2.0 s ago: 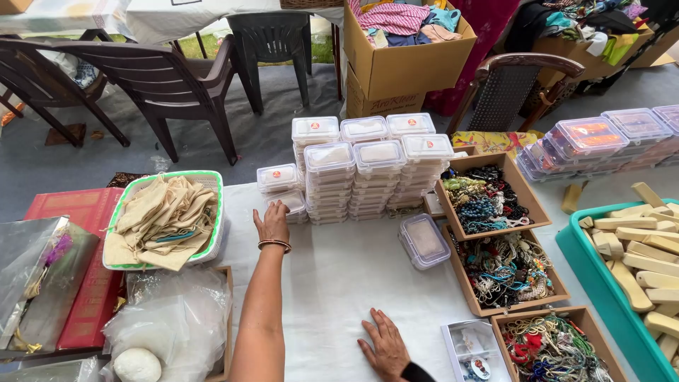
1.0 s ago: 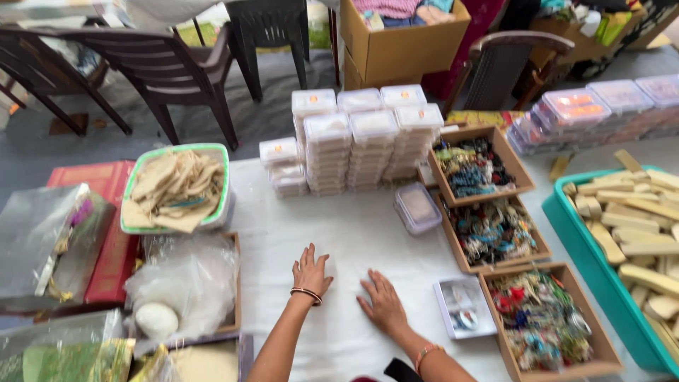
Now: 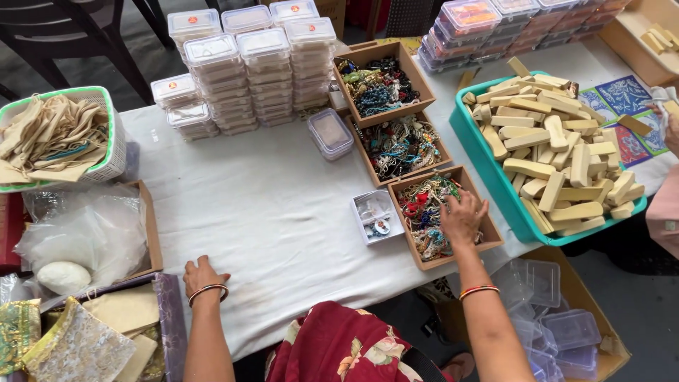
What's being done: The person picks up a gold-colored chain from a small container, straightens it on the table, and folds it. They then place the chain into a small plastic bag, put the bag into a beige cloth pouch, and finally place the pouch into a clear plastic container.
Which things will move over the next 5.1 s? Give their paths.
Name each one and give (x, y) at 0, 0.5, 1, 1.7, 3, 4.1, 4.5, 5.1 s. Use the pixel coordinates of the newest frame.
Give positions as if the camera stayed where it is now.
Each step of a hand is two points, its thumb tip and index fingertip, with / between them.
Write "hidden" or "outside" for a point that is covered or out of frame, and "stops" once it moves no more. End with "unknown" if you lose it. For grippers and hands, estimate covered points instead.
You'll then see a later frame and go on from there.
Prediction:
gold-colored chain with a white tag: hidden (447, 190) (390, 187) (298, 239) (262, 247) (264, 231) (264, 229) (255, 232)
left hand: (230, 276)/(203, 258) (228, 281)/(200, 263) (225, 282)/(201, 265) (254, 265)/(239, 240) (226, 281)/(220, 271) (238, 269)/(229, 256) (230, 245)/(215, 228) (219, 247)/(199, 233)
right hand: (440, 205)/(446, 199) (470, 173)/(467, 177) (425, 153)/(413, 153) (332, 225)/(329, 208) (319, 233)/(312, 232) (320, 214)/(328, 193) (290, 224)/(292, 199) (261, 249)/(255, 225)

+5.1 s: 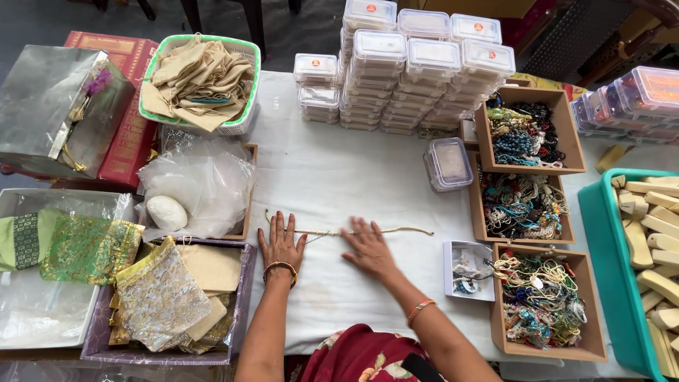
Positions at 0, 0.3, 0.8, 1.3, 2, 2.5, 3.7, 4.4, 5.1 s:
gold-colored chain with a white tag: (342, 233) (346, 229) (347, 228) (351, 231) (350, 233) (383, 228) (355, 233) (349, 232) (368, 227)
left hand: (304, 235)/(290, 214) (308, 232)/(292, 209) (310, 239)/(298, 217) (303, 237)/(299, 234) (299, 235)/(291, 216) (312, 246)/(312, 225) (292, 233)/(290, 230) stops
right hand: (342, 252)/(343, 226) (408, 231)/(414, 218) (417, 221)/(418, 214) (380, 252)/(378, 230) (357, 253)/(357, 229) (330, 247)/(337, 221) (385, 229)/(381, 224) (405, 239)/(399, 231) (341, 240)/(343, 215)

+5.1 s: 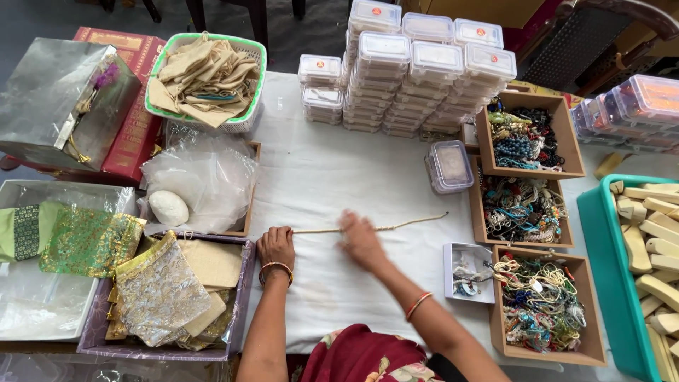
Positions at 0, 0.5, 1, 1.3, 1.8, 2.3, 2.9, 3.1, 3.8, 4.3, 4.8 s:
gold-colored chain with a white tag: (366, 228) (360, 226) (361, 227) (357, 228) (347, 232) (354, 236) (351, 236) (353, 236) (343, 240) (348, 241) (354, 244)
left hand: (291, 233)/(288, 231) (293, 234)/(289, 231) (291, 235)/(290, 230) (293, 232)/(288, 234) (296, 240)/(297, 231) (329, 226)/(330, 207) (314, 227)/(313, 227) (309, 235)/(309, 236) (312, 245)/(306, 243) (317, 244)/(310, 243) (318, 248)/(316, 245)
right hand: (339, 241)/(341, 216) (396, 226)/(417, 210) (383, 242)/(389, 218) (378, 224)/(389, 211) (342, 251)/(347, 235) (365, 255)/(373, 246) (382, 242)/(386, 246) (384, 239)/(386, 236) (360, 260)/(365, 233) (369, 258)/(375, 232) (390, 251)/(387, 246)

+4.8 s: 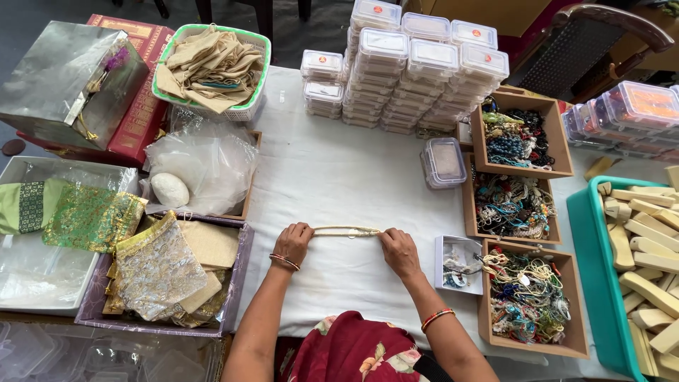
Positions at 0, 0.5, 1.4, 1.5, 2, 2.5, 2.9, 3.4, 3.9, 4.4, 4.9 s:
left hand: (312, 234)/(310, 231) (310, 228)/(306, 227) (306, 228)/(306, 220) (305, 229)/(306, 222) (301, 207)/(301, 204) (305, 223)/(304, 221) (304, 224)/(302, 204) (304, 223)/(302, 219) (303, 225)/(303, 220) (305, 225)/(304, 219) (306, 231)/(303, 227)
right hand: (383, 240)/(380, 235) (386, 229)/(387, 224) (375, 242)/(380, 228) (373, 242)/(378, 226) (373, 242)/(380, 226) (373, 242)/(378, 226) (373, 241)/(379, 225) (377, 238)/(384, 224) (351, 249)/(352, 224) (358, 242)/(364, 218) (364, 249)/(372, 224)

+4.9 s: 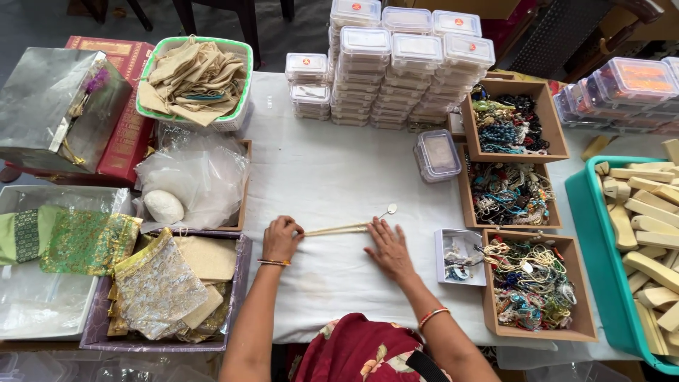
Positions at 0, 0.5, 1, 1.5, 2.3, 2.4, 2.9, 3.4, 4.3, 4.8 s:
gold-colored chain with a white tag: (342, 229) (350, 234) (352, 233) (346, 233) (346, 234) (344, 233) (368, 238) (353, 234) (350, 247) (364, 238)
left hand: (305, 235)/(302, 232) (313, 244)/(308, 238) (313, 245)/(308, 240) (313, 243)/(307, 241) (311, 243)/(306, 240) (312, 243)/(305, 241) (354, 239)/(352, 235) (333, 209)/(341, 212) (339, 207)/(349, 215) (354, 223)/(351, 227)
right hand: (365, 249)/(371, 223) (328, 260)/(327, 233) (336, 252)/(342, 224) (350, 240)/(362, 212) (356, 252)/(356, 225) (365, 250)/(364, 226) (348, 253)/(347, 244) (360, 235)/(362, 235) (351, 239)/(356, 235) (361, 237)/(361, 229)

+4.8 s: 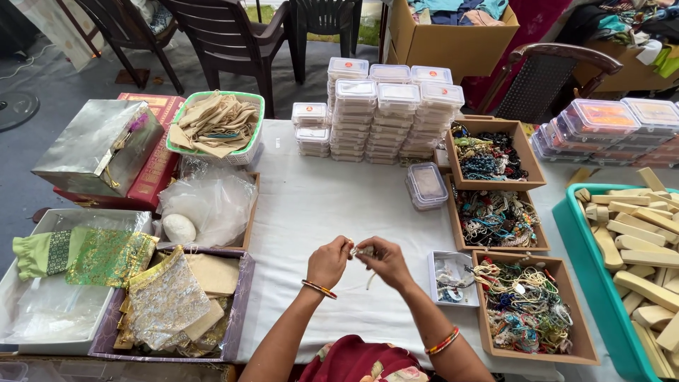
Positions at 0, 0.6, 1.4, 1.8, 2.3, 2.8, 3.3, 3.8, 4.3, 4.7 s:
left hand: (350, 241)/(349, 246) (352, 238)/(361, 244) (354, 244)/(363, 255) (363, 249)/(361, 252) (358, 247)/(357, 258) (361, 252)/(355, 257) (362, 253)/(359, 258) (361, 250)/(358, 253) (358, 249)/(355, 247) (358, 248)/(359, 244)
right hand: (357, 256)/(358, 249) (371, 245)/(359, 239) (369, 244)/(364, 240) (369, 250)/(365, 247) (362, 263)/(364, 246) (367, 258)/(370, 251) (370, 253)/(365, 248) stops

